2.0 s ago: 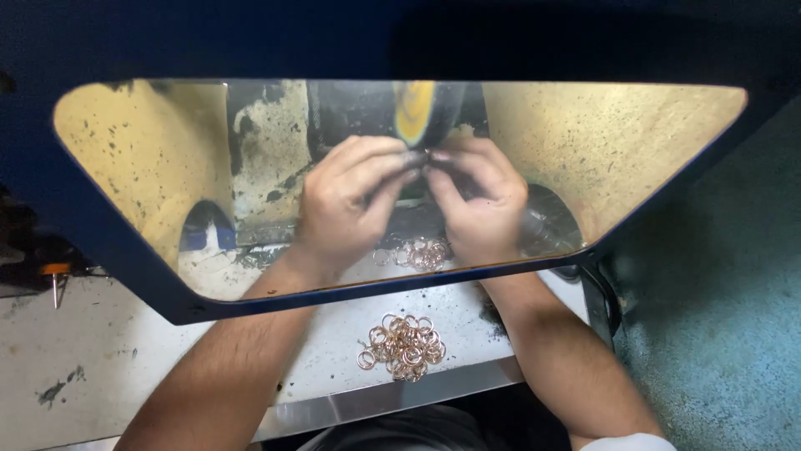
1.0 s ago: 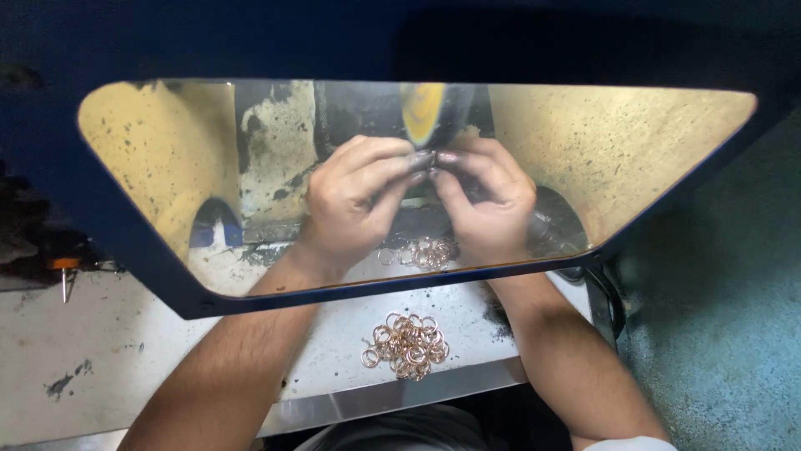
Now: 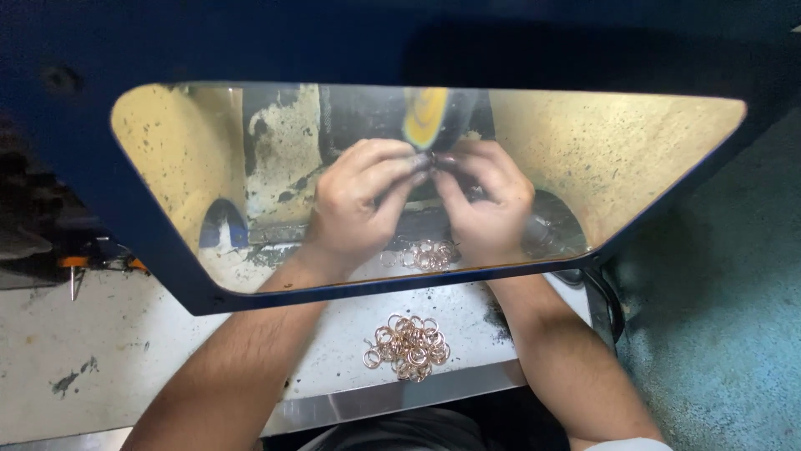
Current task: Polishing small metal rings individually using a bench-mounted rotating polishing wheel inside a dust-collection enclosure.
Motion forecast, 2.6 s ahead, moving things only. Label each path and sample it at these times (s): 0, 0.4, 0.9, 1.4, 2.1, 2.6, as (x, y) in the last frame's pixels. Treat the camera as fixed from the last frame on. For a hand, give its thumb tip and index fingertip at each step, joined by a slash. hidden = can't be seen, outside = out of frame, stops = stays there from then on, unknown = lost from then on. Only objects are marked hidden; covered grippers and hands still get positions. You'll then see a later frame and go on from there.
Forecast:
small metal ring: (432, 160) (433, 163) (431, 162) (430, 159) (439, 181) (433, 173)
right hand: (437, 161)/(437, 157) (433, 170)/(434, 161) (440, 161)/(435, 157) (437, 160)/(436, 156) (446, 191)/(446, 187) (441, 181)/(438, 173)

